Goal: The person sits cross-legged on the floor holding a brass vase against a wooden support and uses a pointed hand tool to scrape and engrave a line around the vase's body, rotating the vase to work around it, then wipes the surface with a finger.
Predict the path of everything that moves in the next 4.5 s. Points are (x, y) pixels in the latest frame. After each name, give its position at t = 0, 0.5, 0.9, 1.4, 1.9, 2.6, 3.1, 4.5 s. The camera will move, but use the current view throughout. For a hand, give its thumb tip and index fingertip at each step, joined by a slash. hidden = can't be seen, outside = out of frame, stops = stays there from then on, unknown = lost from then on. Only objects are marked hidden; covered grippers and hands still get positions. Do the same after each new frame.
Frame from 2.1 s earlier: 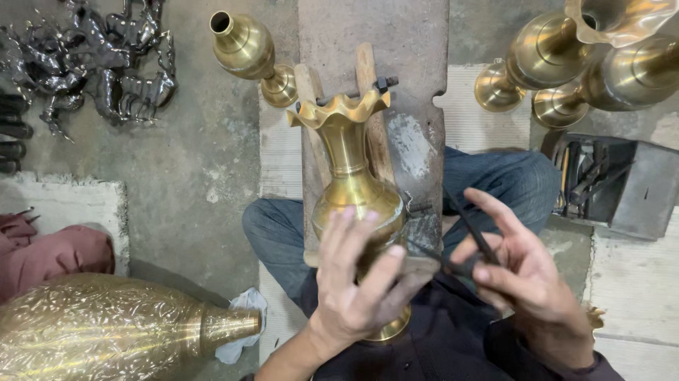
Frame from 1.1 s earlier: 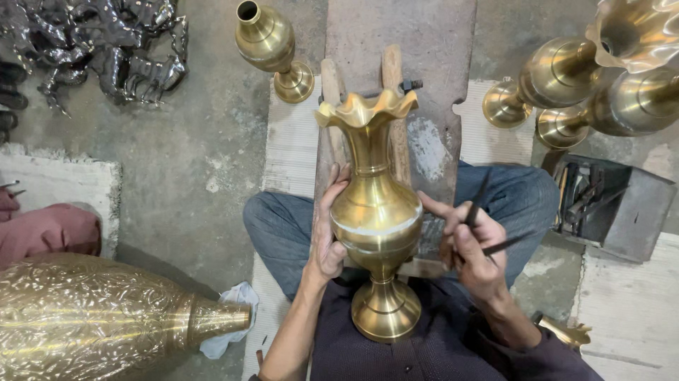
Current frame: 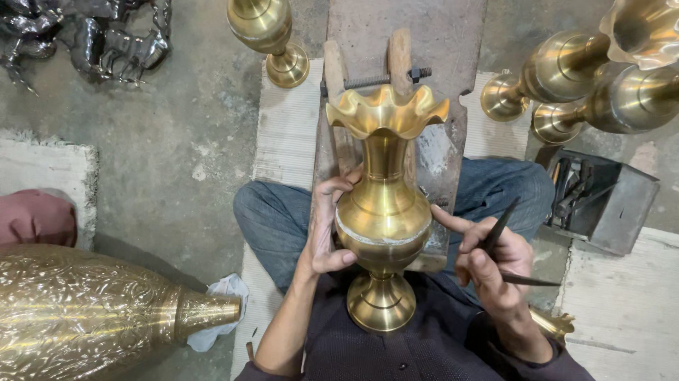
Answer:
brass vase with fluted rim: (383, 222) (385, 226) (392, 226) (393, 216) (384, 204) (382, 201) (373, 206) (297, 224)
black metal divider compass: (496, 257) (491, 288) (493, 275) (525, 223) (498, 210) (487, 210) (457, 216) (339, 218)
left hand: (353, 254)/(348, 181) (342, 247)/(361, 187) (411, 277)/(359, 181) (418, 251)/(371, 209) (415, 254)/(429, 226) (411, 245)/(422, 216) (403, 250)/(408, 230) (353, 285)/(228, 259)
right hand: (480, 249)/(468, 249) (459, 282)/(456, 272) (451, 277)/(458, 260) (496, 250)/(520, 189) (494, 243)/(488, 175) (488, 247)/(469, 181) (513, 270)/(429, 211) (341, 253)/(330, 219)

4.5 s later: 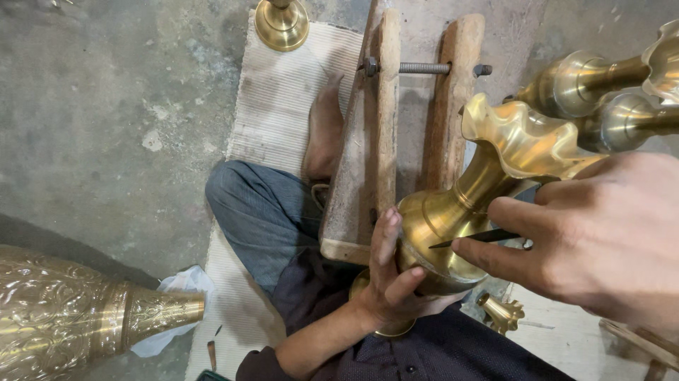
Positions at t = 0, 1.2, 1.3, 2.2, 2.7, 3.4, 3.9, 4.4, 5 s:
brass vase with fluted rim: (443, 235) (442, 242) (442, 241) (442, 245) (442, 249) (455, 265) (470, 281) (466, 280) (458, 281)
black metal divider compass: (493, 235) (488, 236) (489, 235) (491, 246) (490, 242) (607, 236) (493, 252) (477, 253) (466, 265)
left hand: (472, 285)/(418, 271) (478, 289)/(416, 277) (477, 292)/(418, 276) (471, 296)/(417, 282) (474, 298)/(417, 287) (461, 315)/(399, 242) (477, 315)/(440, 304) (480, 307)/(442, 307) (471, 315)/(432, 301)
right hand: (507, 267)/(474, 232) (521, 263)/(451, 246) (518, 262)/(450, 246) (521, 272)/(445, 263) (530, 269)/(448, 259) (589, 274)/(637, 228) (501, 265)/(520, 243) (485, 269)/(506, 258) (521, 279)/(524, 278)

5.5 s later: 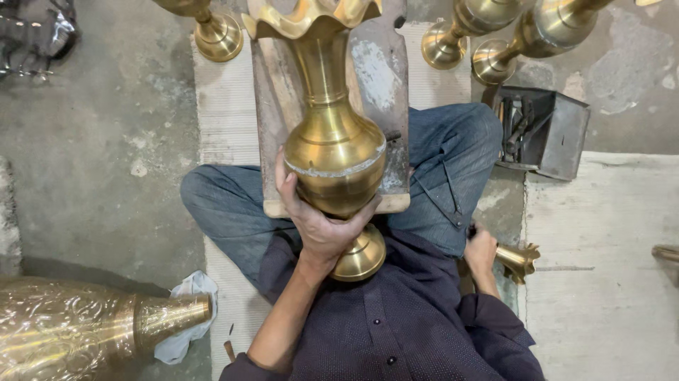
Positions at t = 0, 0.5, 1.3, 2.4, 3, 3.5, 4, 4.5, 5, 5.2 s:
brass vase with fluted rim: (335, 159) (325, 151) (330, 146) (324, 142) (328, 139) (333, 138) (334, 137) (330, 136) (324, 135) (325, 137)
short wooden-handled graver: hidden hidden (473, 211) (408, 119) (502, 153) hidden hidden hidden hidden hidden
long dark pointed engraving tool: hidden hidden hidden hidden hidden hidden (482, 187) (466, 134) (392, 91) (389, 102)
left hand: (379, 203)/(294, 171) (369, 192)/(276, 163) (375, 189)/(286, 155) (367, 181)/(276, 153) (374, 181)/(281, 152) (375, 180)/(287, 148) (376, 178)/(290, 149) (373, 175)/(284, 142) stops
right hand: (453, 215)/(467, 210) (457, 198)/(462, 190) (456, 198)/(463, 185) (392, 141)/(440, 63) (491, 156)/(495, 137) (462, 180)/(491, 189) (470, 187)/(486, 194) (452, 154)/(454, 135) (364, 112)/(434, 43) (355, 116)/(366, 79)

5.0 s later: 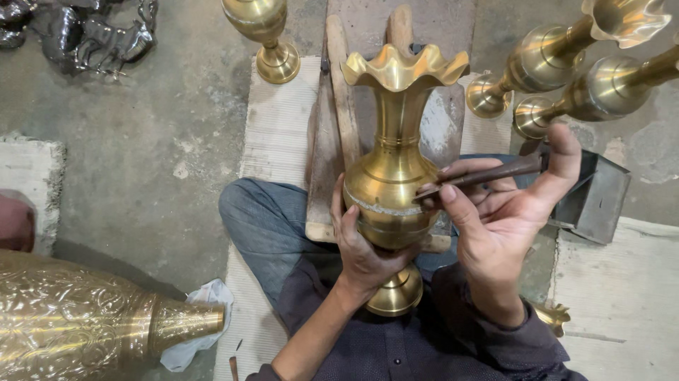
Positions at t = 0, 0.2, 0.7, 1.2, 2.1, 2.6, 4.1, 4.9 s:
long dark pointed engraving tool: (483, 177) (475, 183) (470, 191) (476, 193) (476, 191) (478, 198) stops
right hand: (450, 192)/(536, 139) (435, 189)/(454, 158) (428, 192)/(445, 178) (434, 200)/(446, 203) (429, 193)/(442, 190) (427, 200)/(441, 205) (430, 194)/(443, 203) (431, 200)/(445, 209)

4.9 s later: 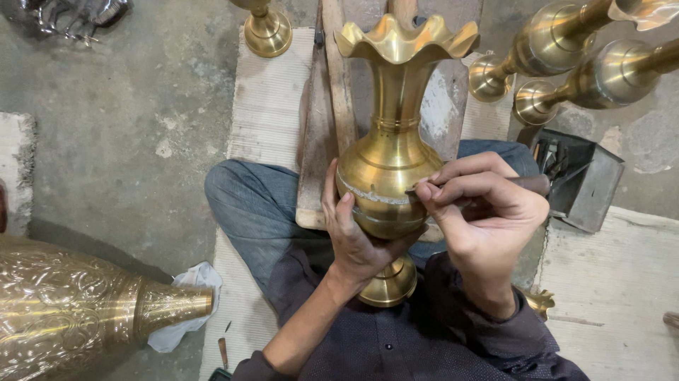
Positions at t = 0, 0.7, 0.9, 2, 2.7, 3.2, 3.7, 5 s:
brass vase with fluted rim: (388, 187) (385, 165) (384, 160) (387, 157) (387, 149) (385, 145) (384, 145) (389, 141)
long dark pointed engraving tool: (477, 187) (477, 155) (475, 148) (476, 151) (473, 144) (469, 140) (468, 141) (472, 147)
left hand: (423, 228)/(351, 194) (427, 215)/(343, 164) (427, 214)/(343, 159) (426, 210)/(344, 152) (426, 203)/(356, 134) (425, 199)/(353, 122) (424, 196)/(354, 120) (430, 190)/(357, 111)
right hand: (423, 186)/(437, 197) (419, 158)/(434, 170) (419, 151)/(435, 157) (421, 154)/(435, 165) (416, 145)/(431, 156) (413, 140)/(428, 147) (412, 137)/(425, 152) (414, 145)/(426, 157)

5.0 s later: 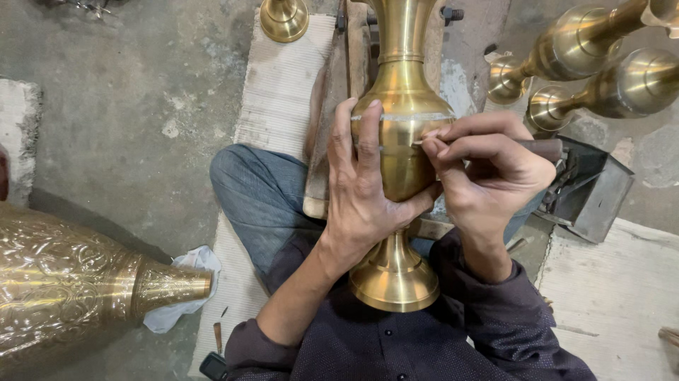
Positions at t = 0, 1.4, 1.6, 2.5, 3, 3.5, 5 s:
brass vase with fluted rim: (401, 134) (404, 130) (403, 126) (397, 93) (398, 85) (399, 86) (403, 93)
long dark pointed engraving tool: (487, 146) (488, 145) (486, 138) (487, 96) (484, 83) (486, 82) (490, 102)
left hand: (438, 188)/(372, 101) (441, 182)/(375, 91) (442, 176)/(371, 84) (406, 187)/(330, 106) (406, 179)/(332, 102) (404, 178)/(331, 103) (410, 180)/(336, 106)
right hand: (427, 140)/(439, 153) (428, 140)/(442, 155) (427, 131)/(441, 146) (435, 85)/(447, 106) (428, 77)/(441, 94) (427, 76)/(442, 93) (432, 97)/(447, 111)

